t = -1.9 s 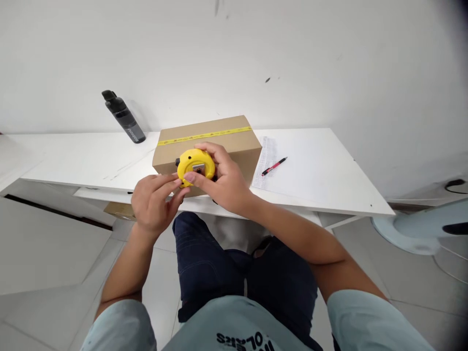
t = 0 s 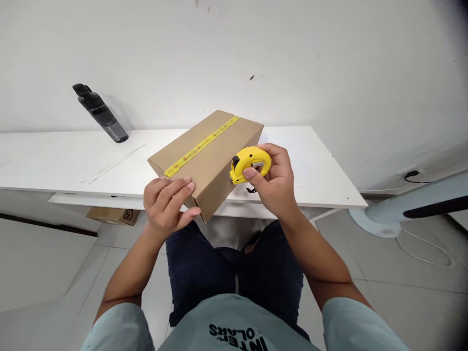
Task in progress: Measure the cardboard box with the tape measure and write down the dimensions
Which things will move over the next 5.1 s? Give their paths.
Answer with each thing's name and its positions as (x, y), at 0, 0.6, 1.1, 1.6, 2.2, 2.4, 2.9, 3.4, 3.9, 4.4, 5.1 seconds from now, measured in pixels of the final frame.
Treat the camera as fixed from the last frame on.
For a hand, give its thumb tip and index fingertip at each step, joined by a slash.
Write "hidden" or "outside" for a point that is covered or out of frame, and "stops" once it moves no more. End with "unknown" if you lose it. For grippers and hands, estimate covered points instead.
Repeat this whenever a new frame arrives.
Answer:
yellow tape measure: (250, 164) (239, 183) (234, 209) (255, 206) (259, 196) (288, 159) (263, 158) (264, 159) (274, 208) (265, 222) (281, 202)
left hand: (199, 210)/(187, 187) (163, 168)/(153, 148) (165, 183)/(156, 176) (202, 220)/(187, 206) (187, 201)/(193, 197) (133, 166)/(134, 157) (154, 183)/(163, 167) (173, 184)/(172, 167) (190, 225)/(195, 227) (270, 238)/(273, 207) (292, 218)/(293, 192)
right hand: (243, 171)/(256, 150) (245, 176)/(240, 186) (234, 196)/(225, 196) (250, 204)/(266, 179) (247, 203)/(278, 183) (278, 166)/(302, 150) (257, 164)/(272, 146) (256, 166)/(273, 148) (264, 217)/(286, 187) (273, 215)/(260, 220) (274, 155)/(267, 156)

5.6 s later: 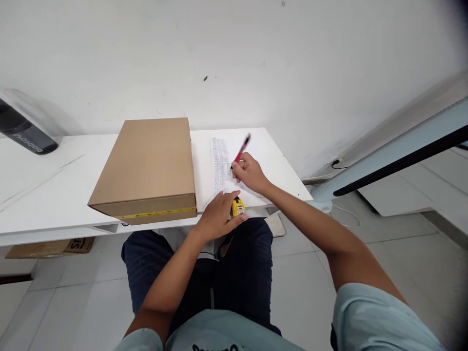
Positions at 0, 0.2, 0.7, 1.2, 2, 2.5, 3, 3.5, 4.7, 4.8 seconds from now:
yellow tape measure: (238, 208) (237, 205) (237, 206) (237, 206) (241, 207) (240, 207) (240, 207) (240, 207) (195, 277) (188, 288)
red and black pen: (241, 152) (245, 174) (244, 168) (243, 167) (247, 165) (247, 165) (247, 165) (248, 164) (222, 179) (216, 184)
left hand: (248, 217)/(242, 193) (247, 214)/(241, 191) (248, 216)/(241, 192) (249, 217)/(242, 194) (251, 218)/(245, 195) (251, 217)/(245, 194) (251, 217)/(245, 195) (250, 217)/(245, 195) (215, 318)/(203, 273) (216, 315)/(196, 284)
right hand: (230, 162)/(232, 163) (227, 175)/(234, 174) (230, 175)/(231, 180) (231, 176)/(232, 179) (235, 175)/(235, 177) (235, 175)/(236, 177) (236, 174)/(237, 177) (238, 174)/(238, 177) (229, 176)/(226, 162) (220, 188)/(214, 175)

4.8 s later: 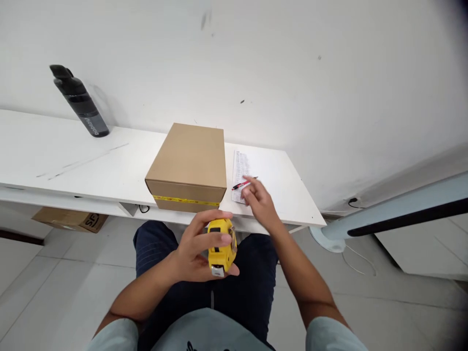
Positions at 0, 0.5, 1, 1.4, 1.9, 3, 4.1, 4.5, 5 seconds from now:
cardboard box with yellow tape: (189, 167) (189, 167) (189, 167) (189, 167) (189, 167) (186, 162) (181, 168) stops
yellow tape measure: (222, 247) (225, 215) (266, 171) (242, 172) (242, 170) (259, 197) (305, 189) (220, 212) (265, 173)
left hand: (238, 276)/(234, 239) (209, 230)/(214, 225) (131, 165)/(134, 158) (141, 170)/(147, 167) (153, 180)/(156, 165) (246, 209)/(235, 185) unknown
right hand: (244, 189)/(238, 177) (218, 224)/(221, 207) (256, 181)/(276, 170) (235, 179)/(247, 160) (234, 178)/(246, 158) (253, 201)/(261, 192) (297, 189)/(309, 189) (212, 222)/(219, 205) (256, 183)/(267, 166)

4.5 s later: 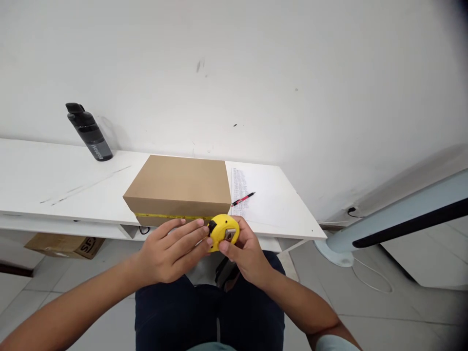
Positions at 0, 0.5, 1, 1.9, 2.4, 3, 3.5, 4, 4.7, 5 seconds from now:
cardboard box with yellow tape: (181, 188) (181, 188) (181, 188) (181, 188) (181, 188) (181, 188) (181, 188) (181, 188) (197, 188) (187, 192)
yellow tape measure: (223, 232) (262, 192) (248, 192) (250, 192) (245, 193) (247, 195) (241, 224) (233, 243) (262, 239) (243, 269)
left hand: (202, 250)/(210, 244) (120, 190)/(121, 185) (127, 198)/(134, 186) (132, 198)/(132, 186) (121, 207)/(129, 187) (124, 204)/(126, 197) (185, 234)/(190, 229) (166, 222)/(148, 200) (130, 201)/(137, 207) (118, 165)/(119, 169)
right hand: (217, 243)/(222, 225) (255, 202)/(264, 186) (242, 199)/(251, 181) (244, 200)/(253, 181) (239, 199)/(243, 185) (243, 201)/(246, 184) (236, 234)/(246, 203) (234, 245)/(238, 211) (278, 245)/(249, 206) (259, 275)/(222, 227)

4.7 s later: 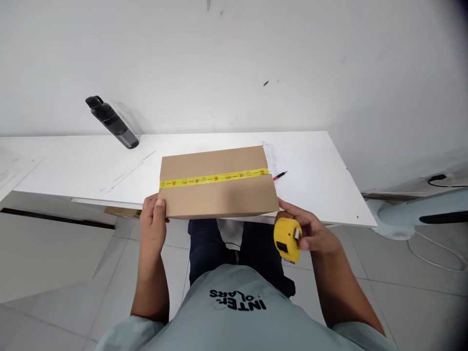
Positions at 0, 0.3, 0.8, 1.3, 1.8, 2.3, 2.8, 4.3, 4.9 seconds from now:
cardboard box with yellow tape: (217, 182) (207, 187) (210, 179) (212, 163) stops
yellow tape measure: (287, 239) (269, 271) (256, 228) (268, 232) (241, 233) (268, 203) (262, 202) (257, 196) (295, 214)
left hand: (158, 200)/(166, 200) (140, 165)/(143, 165) (170, 215)/(185, 188) (180, 243)/(170, 212) (218, 243)/(225, 247) (157, 194)/(155, 190) (165, 211)/(173, 194) (182, 210)/(179, 206) (239, 248)/(238, 250)
right hand: (305, 248)/(275, 200) (280, 274)/(245, 223) (265, 228)/(251, 196) (270, 235)/(261, 205) (239, 246)/(249, 214) (263, 210)/(284, 192) (258, 210)/(280, 192) (254, 208)/(267, 183) (288, 221)/(292, 210)

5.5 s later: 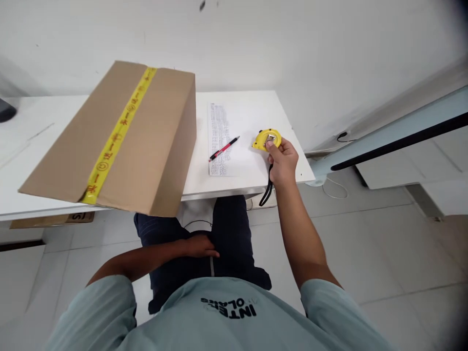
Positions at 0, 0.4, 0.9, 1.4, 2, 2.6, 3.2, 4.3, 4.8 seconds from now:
yellow tape measure: (267, 140) (268, 141) (268, 142) (266, 142) (248, 116) (237, 109) (237, 114) stops
red and black pen: (224, 148) (224, 148) (224, 148) (224, 148) (224, 148) (224, 148) (260, 156) (253, 155) (254, 155)
left hand: (220, 257)/(211, 258) (220, 236)/(207, 245) (203, 271)/(193, 257) (193, 242)/(193, 243) (202, 233)/(204, 232) (219, 195)/(216, 175) (223, 195)/(220, 178) stops
right hand: (268, 142)/(272, 138) (267, 143)/(272, 138) (266, 142)/(269, 135) (265, 143)/(268, 135) (249, 109)/(249, 114) (238, 116)/(234, 119) (235, 145)/(233, 156) (231, 160)/(232, 164) (233, 160)/(234, 164)

